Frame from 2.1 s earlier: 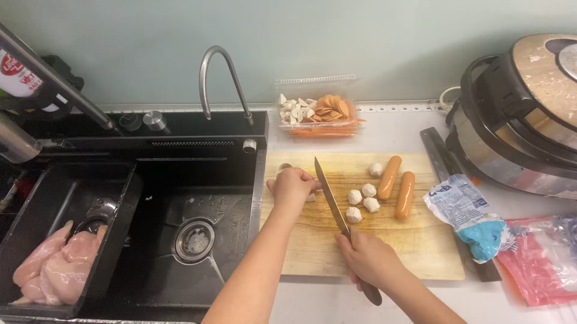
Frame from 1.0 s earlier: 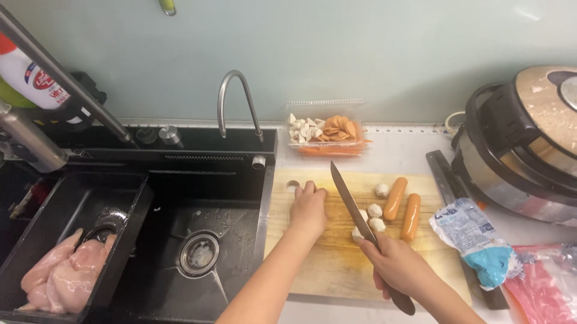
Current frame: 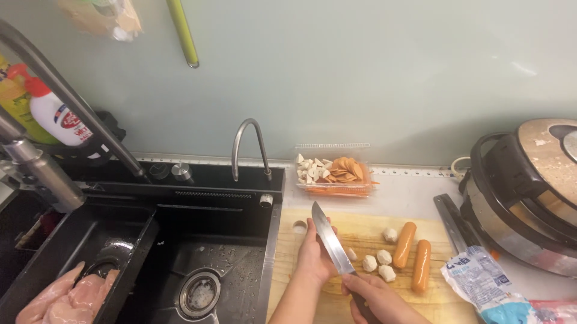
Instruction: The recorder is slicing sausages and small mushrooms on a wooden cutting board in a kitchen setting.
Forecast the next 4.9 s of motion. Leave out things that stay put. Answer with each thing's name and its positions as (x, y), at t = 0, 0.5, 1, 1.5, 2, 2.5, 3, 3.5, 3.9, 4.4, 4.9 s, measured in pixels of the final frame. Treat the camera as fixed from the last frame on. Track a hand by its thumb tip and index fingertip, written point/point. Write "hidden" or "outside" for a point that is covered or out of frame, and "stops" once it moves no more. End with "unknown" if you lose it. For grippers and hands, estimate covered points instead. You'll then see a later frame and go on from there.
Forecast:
kitchen knife with brown handle: (347, 270) (389, 249) (407, 248) (416, 254) (375, 302) (365, 297) (357, 293) (372, 313) (356, 296) (346, 293) (372, 306)
small white mushroom: (352, 254) (347, 249) (330, 164) hidden hidden hidden hidden hidden hidden hidden hidden
small white mushroom: (370, 263) (370, 263) (370, 263) (375, 261) (329, 244) (332, 248) (335, 248) (326, 240) (322, 243) (319, 245) (347, 256)
left hand: (306, 219)/(328, 219) (358, 257)/(353, 250) (327, 173)/(331, 174) (367, 265)/(384, 252) (336, 252)/(326, 245) (332, 253)/(330, 249) (329, 251)/(331, 254) (325, 248)/(323, 241) (320, 244)/(320, 245) (317, 243)/(318, 246) (322, 243)/(319, 225)
right hand: (349, 277)/(347, 297) (387, 251)/(380, 271) (405, 249)/(399, 268) (415, 255)/(406, 273) (373, 314)/outside (361, 304)/(370, 321) (352, 298)/(369, 310) (368, 318)/outside (350, 303)/outside (343, 297)/(355, 319) (367, 316)/outside

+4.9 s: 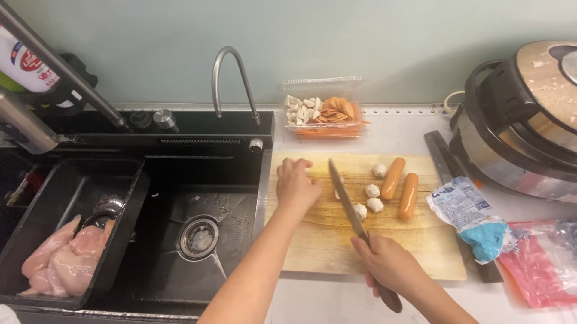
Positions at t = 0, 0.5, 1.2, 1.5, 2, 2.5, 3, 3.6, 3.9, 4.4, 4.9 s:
kitchen knife with brown handle: (361, 232) (360, 233) (363, 236) (373, 200) (369, 201) (377, 202) (387, 195) (358, 224) (355, 226) (351, 232) (352, 232)
small white mushroom: (337, 193) (341, 183) (334, 179) (344, 189) (327, 193) (317, 105) hidden hidden hidden hidden hidden
small white mushroom: (360, 212) (360, 212) (360, 212) (360, 212) (360, 212) (360, 212) (360, 213) (329, 185) (328, 185) (330, 187) (322, 188)
left hand: (313, 182)/(309, 166) (336, 191)/(329, 195) (321, 181)/(316, 172) (346, 196)/(343, 177) (326, 194)/(322, 186) (319, 110)/(311, 106) (358, 220)/(357, 211) (330, 184)/(323, 181) (329, 186)/(327, 187) (324, 188)/(323, 189) (310, 190)/(314, 193)
right hand: (356, 241)/(361, 259) (357, 238)/(367, 255) (359, 243)/(367, 261) (368, 209)/(371, 226) (365, 211)/(365, 224) (370, 212)/(374, 227) (382, 205)/(386, 228) (351, 231)/(361, 249) (350, 230)/(360, 248) (348, 237)/(359, 252) (346, 237)/(356, 257)

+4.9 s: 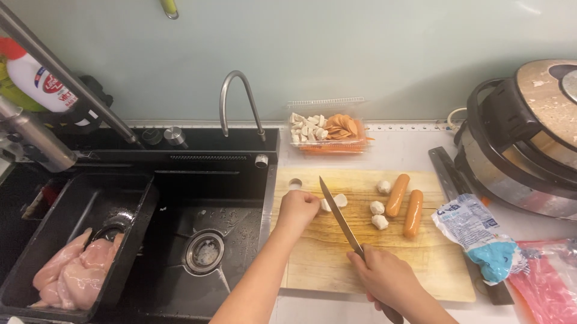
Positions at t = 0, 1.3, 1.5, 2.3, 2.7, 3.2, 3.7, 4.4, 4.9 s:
kitchen knife with brown handle: (357, 248) (366, 242) (364, 241) (373, 255) (373, 226) (374, 220) (369, 216) (367, 219) (360, 222)
small white mushroom: (327, 203) (335, 201) (337, 201) (330, 196) (331, 197) (331, 190) stops
left hand: (315, 205)/(320, 208) (334, 198)/(327, 201) (334, 198)/(328, 202) (333, 200)/(326, 195) (323, 204)/(327, 192) (334, 195)/(335, 187) (331, 197)/(326, 179) (326, 189)/(324, 178) (328, 187)/(331, 172)
right hand: (351, 254)/(362, 275) (362, 247)/(379, 260) (362, 246)/(376, 263) (369, 261)/(383, 285) (367, 236)/(377, 255) (368, 231)/(372, 248) (364, 225)/(367, 245) (361, 228)/(366, 247) (355, 232)/(358, 249)

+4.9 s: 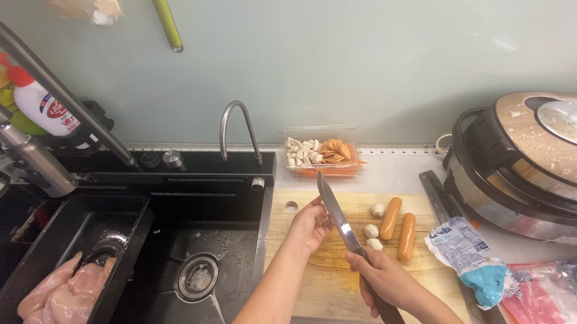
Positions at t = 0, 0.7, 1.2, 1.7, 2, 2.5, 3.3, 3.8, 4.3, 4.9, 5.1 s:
kitchen knife with brown handle: (355, 247) (355, 247) (377, 223) (415, 220) (408, 232) (364, 263) (350, 261) (357, 270) (343, 268) (347, 274) (359, 261)
small white mushroom: (325, 216) (326, 216) (312, 151) hidden hidden hidden hidden hidden hidden hidden hidden
small white mushroom: (371, 231) (371, 231) (371, 231) (370, 227) (350, 218) (332, 223) (331, 222) (323, 221) (317, 221) (319, 221) (323, 221)
left hand: (324, 211)/(326, 196) (320, 205)/(325, 192) (307, 151)/(311, 149) (358, 231)/(378, 220) (348, 221)/(353, 212) (329, 228)/(326, 221) (327, 225)/(323, 228) (312, 223)/(316, 225) (314, 222)/(311, 225) (313, 221)/(311, 228) (312, 218)/(313, 206)
right hand: (350, 257)/(353, 274) (353, 253)/(354, 272) (375, 230)/(369, 249) (410, 223)/(404, 239) (400, 236)/(395, 253) (366, 276)/(368, 287) (347, 267)/(360, 279) (355, 279)/(362, 299) (343, 276)/(350, 296) (345, 281)/(354, 304) (356, 271)/(359, 288)

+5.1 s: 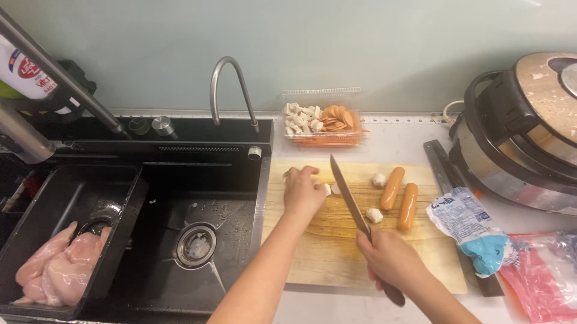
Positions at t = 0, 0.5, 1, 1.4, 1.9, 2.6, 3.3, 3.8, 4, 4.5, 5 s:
kitchen knife with brown handle: (363, 228) (369, 230) (365, 225) (384, 244) (387, 207) (411, 202) (371, 228) (364, 239) (360, 238) (376, 254) (355, 240)
small white mushroom: (326, 189) (339, 190) (341, 190) (336, 188) (346, 199) hidden hidden hidden hidden hidden hidden
small white mushroom: (379, 180) (379, 180) (379, 180) (379, 180) (379, 180) (379, 180) (336, 197) (333, 197) (333, 197) (335, 198) (325, 199)
left hand: (315, 186)/(316, 174) (344, 188)/(333, 191) (347, 189)/(335, 192) (327, 180)/(326, 179) (340, 204)/(348, 201) (346, 161)/(365, 145) (336, 204)/(332, 188) (336, 199)/(330, 198) (337, 201)/(331, 200) (331, 200)/(324, 195) (323, 200)/(324, 200)
right hand: (360, 237)/(363, 254) (368, 237)/(379, 252) (364, 230)/(368, 251) (383, 252)/(388, 271) (383, 217)/(387, 234) (407, 209)/(406, 227) (368, 239)/(372, 258) (362, 246)/(372, 261) (358, 244)/(369, 256) (370, 258)/(385, 281) (351, 246)/(361, 267)

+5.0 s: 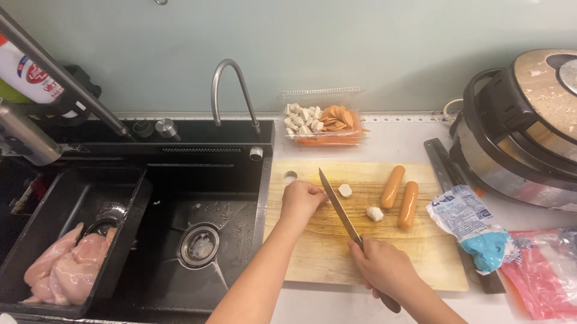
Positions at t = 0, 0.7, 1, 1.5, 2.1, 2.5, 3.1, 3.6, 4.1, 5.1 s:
kitchen knife with brown handle: (355, 238) (351, 237) (369, 227) (367, 231) (383, 244) (388, 207) (386, 207) (399, 198) (395, 213) (355, 226)
small white mushroom: (325, 197) (328, 193) (333, 192) (346, 190) (345, 185) (352, 191) (315, 124) hidden hidden hidden
small white mushroom: (374, 213) (374, 213) (374, 213) (374, 213) (374, 213) (374, 213) (374, 213) (374, 213) (342, 194) (338, 193)
left hand: (323, 198)/(324, 199) (322, 199)/(322, 201) (322, 190)/(320, 177) (341, 188)/(335, 191) (337, 185)/(334, 184) (351, 197)/(350, 187) (320, 138)/(323, 135) (335, 142)/(349, 121) (342, 200)/(344, 185) (336, 196)/(333, 195)
right hand: (351, 244)/(361, 265) (348, 242)/(358, 262) (364, 236)/(375, 256) (364, 237)/(380, 249) (379, 250)/(388, 273) (384, 214)/(387, 237) (385, 216)/(389, 226) (395, 207)/(393, 226) (390, 224)/(390, 242) (352, 232)/(363, 246)

